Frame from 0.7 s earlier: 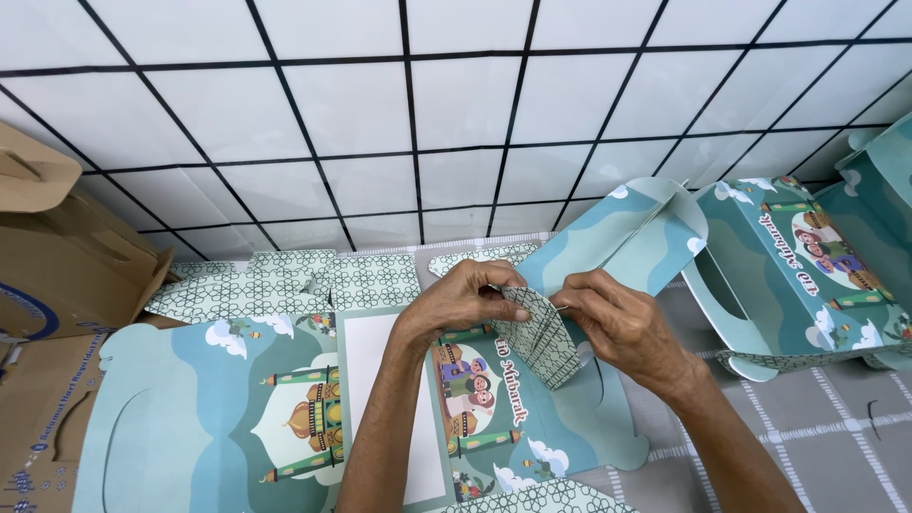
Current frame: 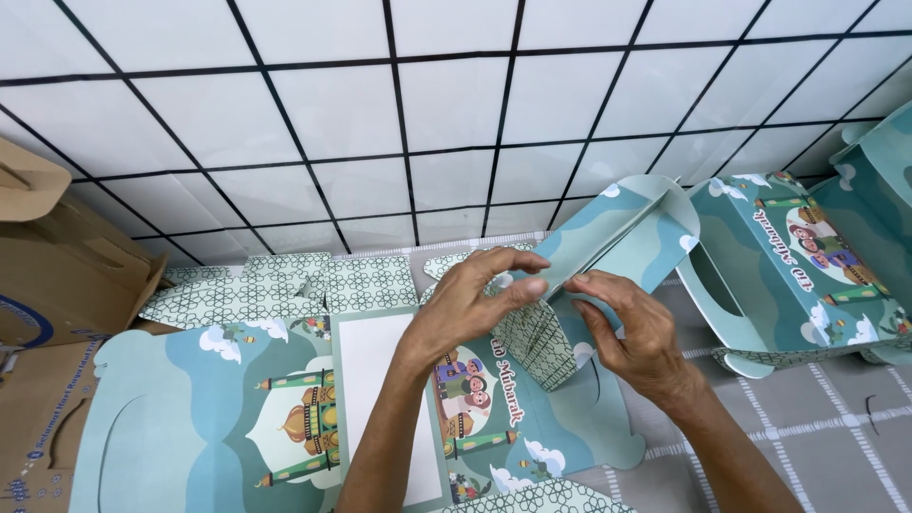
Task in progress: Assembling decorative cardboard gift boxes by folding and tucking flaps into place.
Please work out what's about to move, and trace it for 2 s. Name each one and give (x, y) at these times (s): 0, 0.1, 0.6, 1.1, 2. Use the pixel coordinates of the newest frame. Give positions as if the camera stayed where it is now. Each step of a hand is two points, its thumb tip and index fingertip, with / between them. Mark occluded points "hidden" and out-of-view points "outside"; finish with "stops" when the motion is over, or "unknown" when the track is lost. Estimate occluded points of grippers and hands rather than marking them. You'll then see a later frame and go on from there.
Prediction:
left hand: (547, 281)/(549, 265) (568, 297)/(569, 266) (540, 282)/(554, 281) (551, 290)/(559, 266) (521, 309)/(539, 282)
right hand: (576, 298)/(575, 277) (572, 301)/(569, 276) (567, 290)/(548, 273) (572, 285)/(561, 256) (567, 283)/(549, 254)

